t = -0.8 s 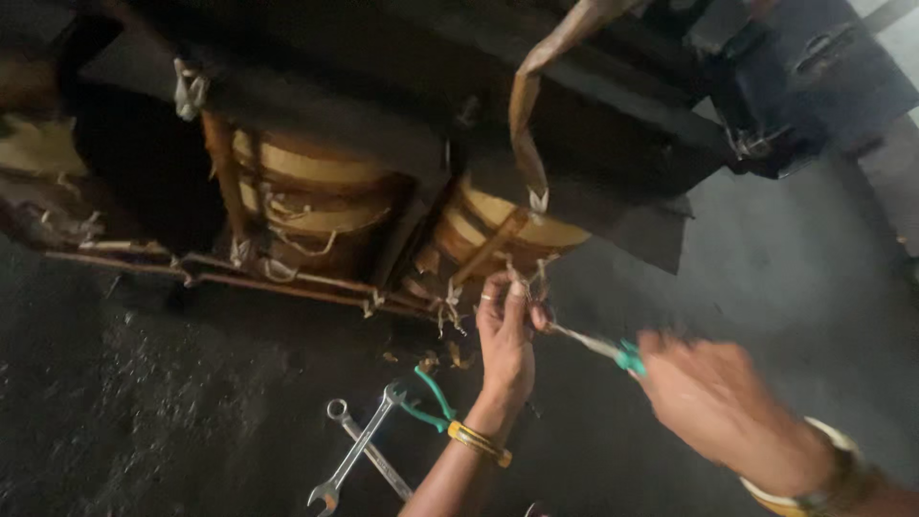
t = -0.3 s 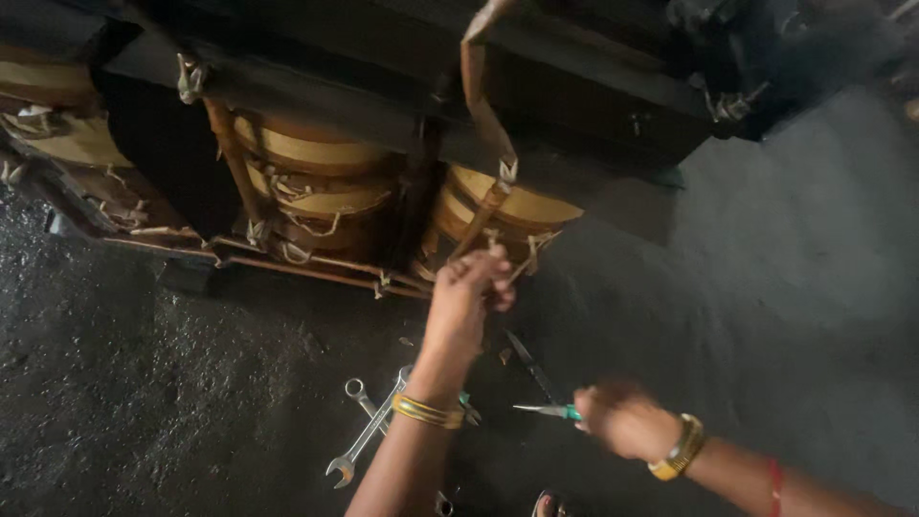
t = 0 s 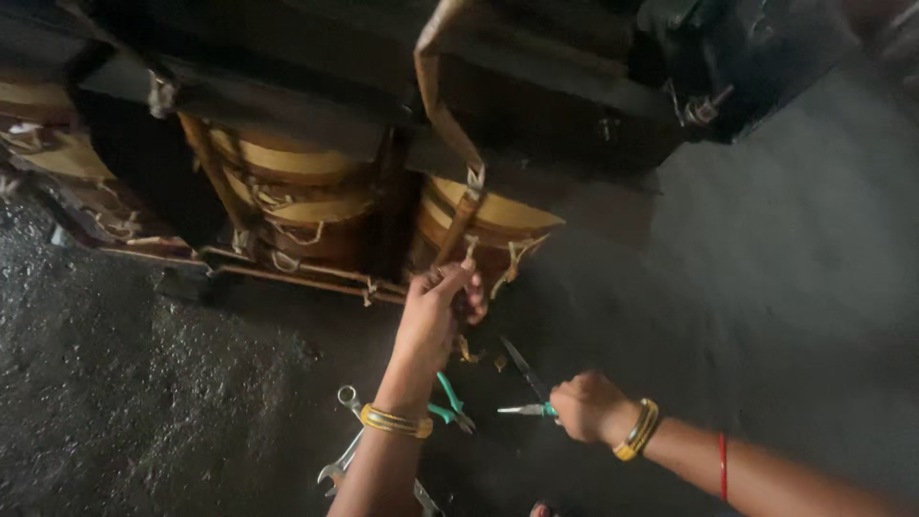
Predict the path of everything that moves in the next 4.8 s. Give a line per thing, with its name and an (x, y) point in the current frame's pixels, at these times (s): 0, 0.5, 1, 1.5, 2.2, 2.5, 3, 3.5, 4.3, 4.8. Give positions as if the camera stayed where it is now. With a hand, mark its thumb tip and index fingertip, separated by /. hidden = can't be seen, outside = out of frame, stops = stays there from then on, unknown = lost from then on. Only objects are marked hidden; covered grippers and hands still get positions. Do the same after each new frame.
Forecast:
green-handled needle-nose pliers: (546, 409) (541, 419) (534, 400) (529, 375) (537, 368) (544, 373) (555, 378) (539, 370) (513, 381) (513, 381)
thin dark knife blade: (524, 369) (524, 369) (524, 369) (524, 369) (524, 369) (524, 369) (524, 369) (524, 369) (534, 338) (446, 300)
left hand: (467, 262)/(476, 279) (462, 262)/(469, 264) (415, 305)/(417, 308) (445, 300)/(467, 306) (402, 265)/(404, 255) (405, 267)/(406, 255) (418, 277)/(411, 268) (410, 283)/(417, 280) (406, 295)/(416, 292) (397, 282)/(402, 271)
right hand: (556, 417)/(565, 410) (558, 427)/(566, 423) (546, 415)/(558, 406) (543, 383)/(552, 373) (559, 372)/(575, 364) (559, 376)/(577, 366) (568, 381)/(586, 368) (551, 378)/(555, 365) (540, 358)/(551, 349) (464, 311)/(471, 306)

